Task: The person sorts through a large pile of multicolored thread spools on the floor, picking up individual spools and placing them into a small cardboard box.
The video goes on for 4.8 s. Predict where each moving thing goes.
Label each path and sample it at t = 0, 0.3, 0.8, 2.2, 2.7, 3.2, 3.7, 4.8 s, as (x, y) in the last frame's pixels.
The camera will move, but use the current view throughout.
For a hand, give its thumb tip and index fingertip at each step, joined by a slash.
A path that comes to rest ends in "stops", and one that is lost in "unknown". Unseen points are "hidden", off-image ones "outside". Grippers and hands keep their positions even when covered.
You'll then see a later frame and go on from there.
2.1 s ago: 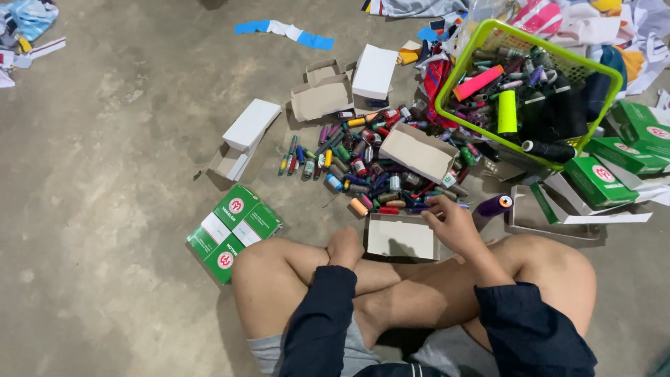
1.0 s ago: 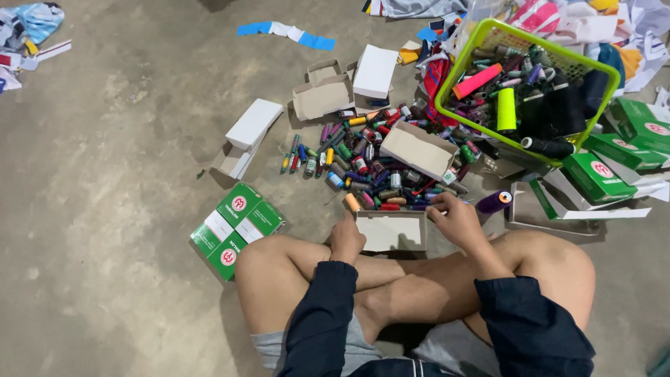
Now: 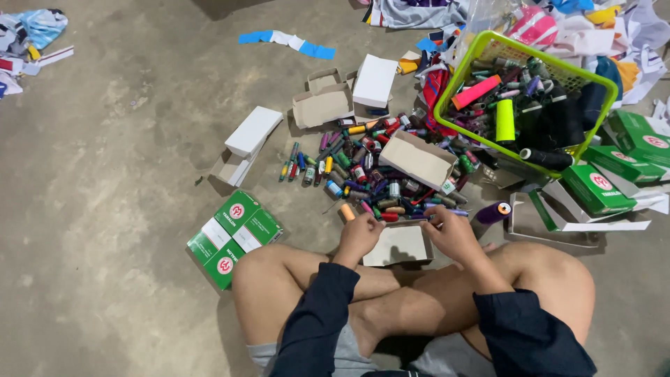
small green thread spool: hidden hidden (380, 213) (534, 171) (535, 175) (488, 169) (442, 184) (396, 214)
left hand: (384, 225)/(379, 228) (379, 213)/(372, 226) (375, 219)/(371, 208) (354, 191)/(357, 191) (381, 221)/(374, 219) (367, 192)/(368, 175) (428, 223)/(430, 220) (410, 227)/(402, 202)
right hand: (424, 223)/(425, 215) (424, 220)/(424, 212) (399, 233)/(397, 204) (528, 182)/(516, 179) (526, 186)/(519, 182) (487, 180)/(474, 177) (449, 194)/(431, 191) (404, 216)/(401, 208)

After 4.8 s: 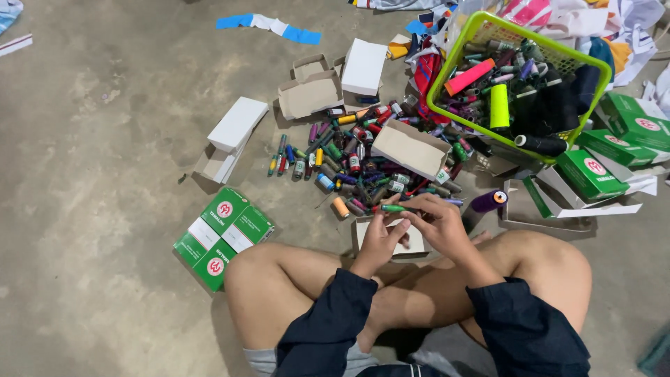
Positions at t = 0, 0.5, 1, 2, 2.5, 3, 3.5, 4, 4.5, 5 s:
small green thread spool: (393, 208) (393, 205) (390, 208) (396, 252) (411, 282) (462, 359) outside (456, 372) stops
left hand: (407, 221)/(398, 194) (397, 223)/(403, 216) (391, 222)/(398, 219) (403, 260)/(401, 244) (415, 289)/(420, 279) (465, 373)/(472, 371) outside outside/(469, 362) outside/(463, 371) outside/(463, 368)
right hand: (402, 211)/(398, 202) (404, 208)/(401, 200) (402, 210)/(399, 203) (408, 258)/(410, 248) (430, 293)/(432, 283) (480, 376)/(479, 363) outside outside/(477, 369) outside/(476, 364) outside/(475, 360)

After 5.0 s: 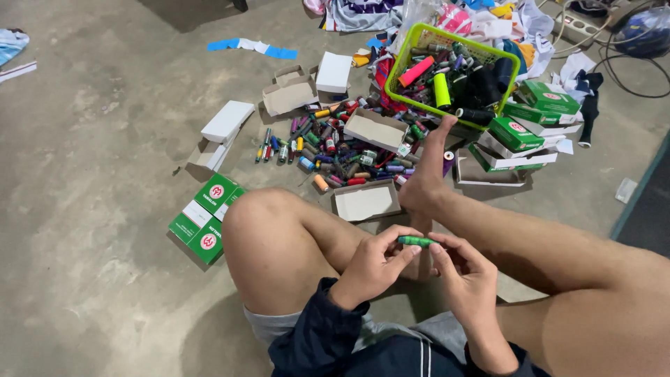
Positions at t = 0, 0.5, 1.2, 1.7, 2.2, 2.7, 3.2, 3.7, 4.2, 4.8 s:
small green thread spool: (415, 241) (415, 240) (429, 248) (412, 239) (396, 230) (382, 214) (360, 196) (360, 197) (355, 190) (355, 189)
left hand: (417, 249)/(420, 236) (415, 248)/(419, 237) (426, 254)/(432, 243) (410, 242)/(412, 241) (396, 232)/(396, 232) (382, 216)/(384, 214) (363, 201)/(366, 193) (363, 198)/(365, 193) (354, 192)/(356, 187) (355, 191)/(356, 187)
right hand: (434, 246)/(431, 237) (432, 247)/(428, 236) (441, 263)/(443, 246) (425, 247)/(421, 239) (409, 239)/(406, 235) (393, 222)/(392, 216) (372, 201)/(367, 201) (374, 196)/(370, 199) (381, 167)/(385, 166) (385, 178)/(392, 167)

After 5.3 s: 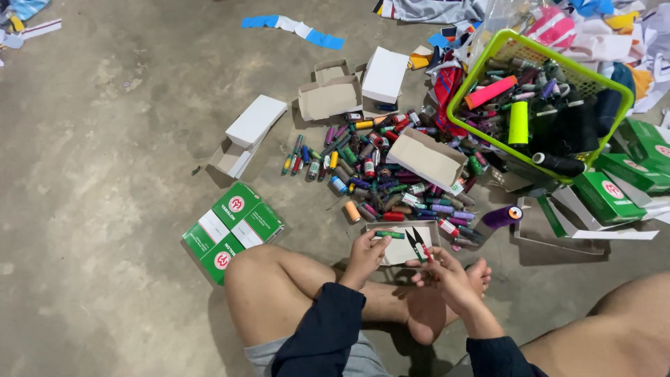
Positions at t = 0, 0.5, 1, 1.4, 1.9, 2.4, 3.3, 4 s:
small green thread spool: (389, 235) (398, 242) (406, 249) (402, 244) (406, 246) (403, 237) (407, 242) (406, 242)
red-handled thread snips: (419, 246) (435, 252) (437, 259) (434, 254) (436, 247) (408, 257) (414, 261) (415, 263)
left hand: (389, 236)/(395, 233) (399, 244)/(403, 241) (410, 253)/(413, 242) (404, 252)/(408, 238) (397, 244)/(403, 250) (389, 238)/(397, 239) (396, 243)/(400, 241) (398, 247)/(404, 241)
right hand: (425, 259)/(425, 255) (418, 256)/(417, 242) (412, 252)/(416, 263) (411, 248)/(413, 251) (417, 244)/(419, 236) (407, 249)/(406, 276) (414, 247)/(405, 272) (413, 247)/(409, 270)

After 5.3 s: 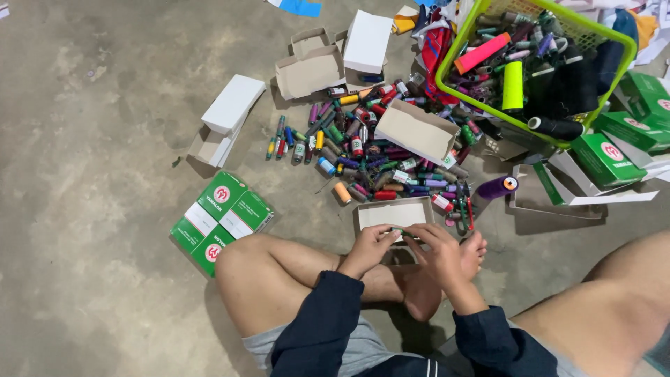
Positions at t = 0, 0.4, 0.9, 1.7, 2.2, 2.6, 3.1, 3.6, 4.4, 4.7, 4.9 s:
small green thread spool: (397, 230) (376, 215) (361, 219) stops
left hand: (400, 232)/(407, 226) (354, 220)/(351, 218) (364, 229)/(360, 225) (373, 216)/(364, 199) (389, 227)/(388, 212) (411, 247)/(414, 230) (390, 225)/(395, 220) (387, 220)/(393, 218) (401, 234)/(395, 211) (394, 233)/(390, 204) (388, 220)/(395, 208)
right hand: (405, 235)/(403, 231) (384, 221)/(386, 216) (366, 217)/(368, 214) (378, 241)/(376, 240) (419, 221)/(413, 217) (417, 220)/(409, 215) (413, 222)/(413, 216) (401, 227)/(397, 228) (396, 229)/(393, 230) (402, 228)/(402, 227) (409, 222)/(406, 225)

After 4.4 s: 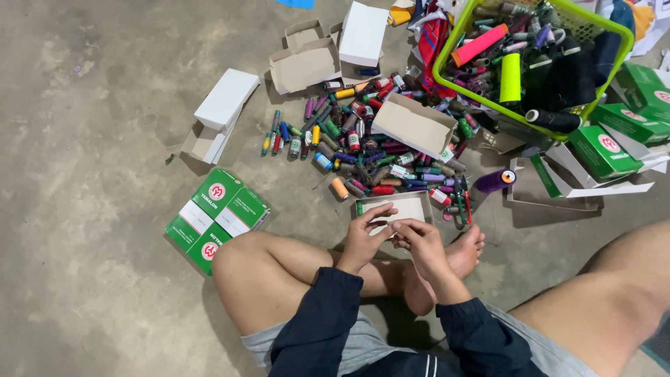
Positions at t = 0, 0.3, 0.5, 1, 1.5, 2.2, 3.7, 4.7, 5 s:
left hand: (399, 228)/(393, 205) (392, 227)/(387, 198) (386, 214)/(393, 202) (375, 208)/(398, 207) (372, 208)/(392, 203) (373, 210)/(389, 196) (391, 220)/(394, 218) stops
right hand: (394, 223)/(391, 224) (400, 222)/(400, 221) (407, 216)/(404, 219) (413, 214)/(410, 217) (405, 217)/(407, 216) (403, 218)/(402, 219) (400, 220)/(393, 222) (410, 216)/(403, 218) (408, 214)/(409, 228)

